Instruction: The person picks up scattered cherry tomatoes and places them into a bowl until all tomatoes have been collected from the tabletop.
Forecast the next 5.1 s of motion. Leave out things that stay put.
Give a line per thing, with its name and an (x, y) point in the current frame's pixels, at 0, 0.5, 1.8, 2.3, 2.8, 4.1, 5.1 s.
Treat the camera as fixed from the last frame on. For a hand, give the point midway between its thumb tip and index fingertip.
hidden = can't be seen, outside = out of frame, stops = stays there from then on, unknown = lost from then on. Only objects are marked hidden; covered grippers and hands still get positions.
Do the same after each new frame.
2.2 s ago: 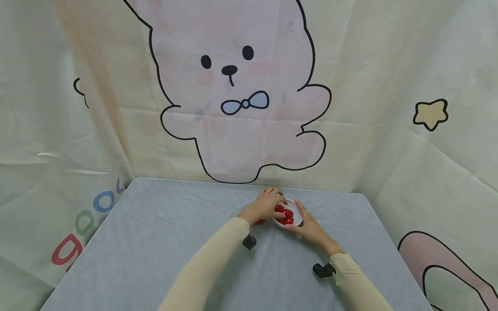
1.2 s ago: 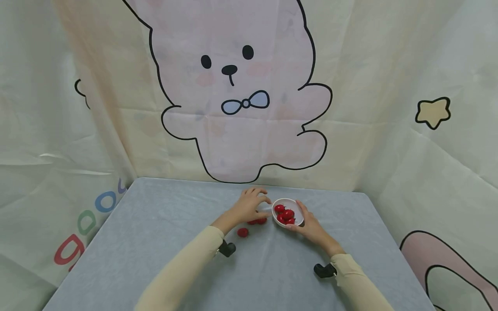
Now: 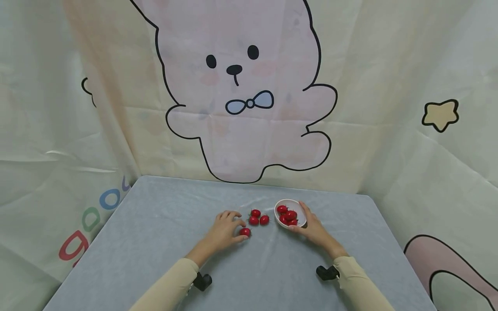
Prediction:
red cherry tomato: (245, 232) (247, 232) (257, 223) (271, 215) (278, 209) (280, 214) (280, 214)
left hand: (249, 234) (250, 236) (262, 227) (275, 218) (282, 212) (278, 211) (257, 220)

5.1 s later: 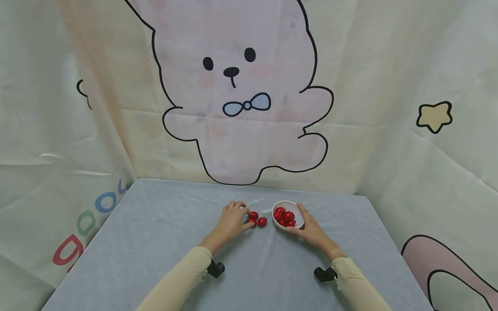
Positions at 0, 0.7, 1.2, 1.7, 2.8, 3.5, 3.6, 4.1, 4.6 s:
red cherry tomato: (252, 224) (252, 224) (252, 223) (252, 223) (252, 214) (266, 210) (271, 209) (282, 207) (289, 205)
left hand: (255, 221) (255, 224) (254, 225) (255, 226) (257, 218) (270, 213) (275, 212) (287, 210) (296, 204)

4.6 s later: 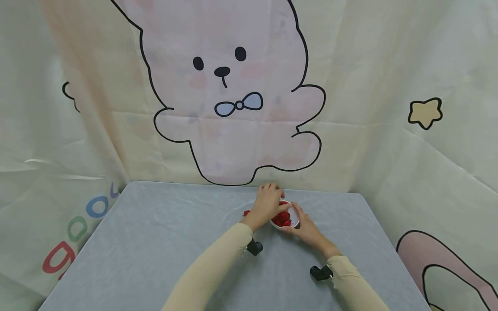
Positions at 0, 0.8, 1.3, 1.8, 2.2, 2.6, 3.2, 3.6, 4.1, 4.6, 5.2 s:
red cherry tomato: (247, 213) (247, 213) (247, 213) (247, 213) (247, 213) (247, 214) (247, 215) (247, 216) (248, 209) (253, 206) (274, 204)
left hand: (290, 204) (282, 203) (261, 203) (251, 211) (253, 214) (252, 215) (251, 218) (251, 219) (251, 213) (258, 209) (278, 207)

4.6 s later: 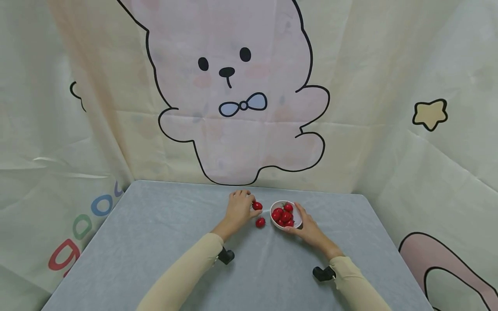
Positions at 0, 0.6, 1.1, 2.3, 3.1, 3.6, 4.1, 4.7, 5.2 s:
red cherry tomato: (257, 206) (277, 204) (286, 206) (290, 210) (295, 217) stops
left hand: (261, 209) (281, 208) (293, 210) (298, 211) (271, 210) (265, 220) (264, 225) (265, 225) (263, 220)

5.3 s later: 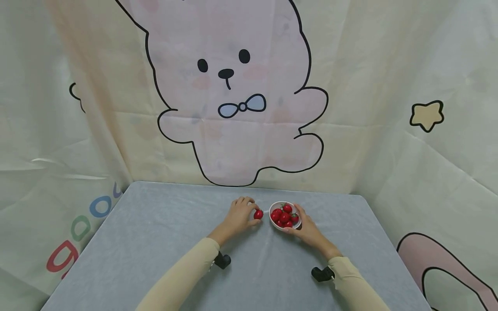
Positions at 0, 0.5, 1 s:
red cherry tomato: (258, 214) (273, 213) (278, 216)
left hand: (263, 217) (277, 215) (289, 220)

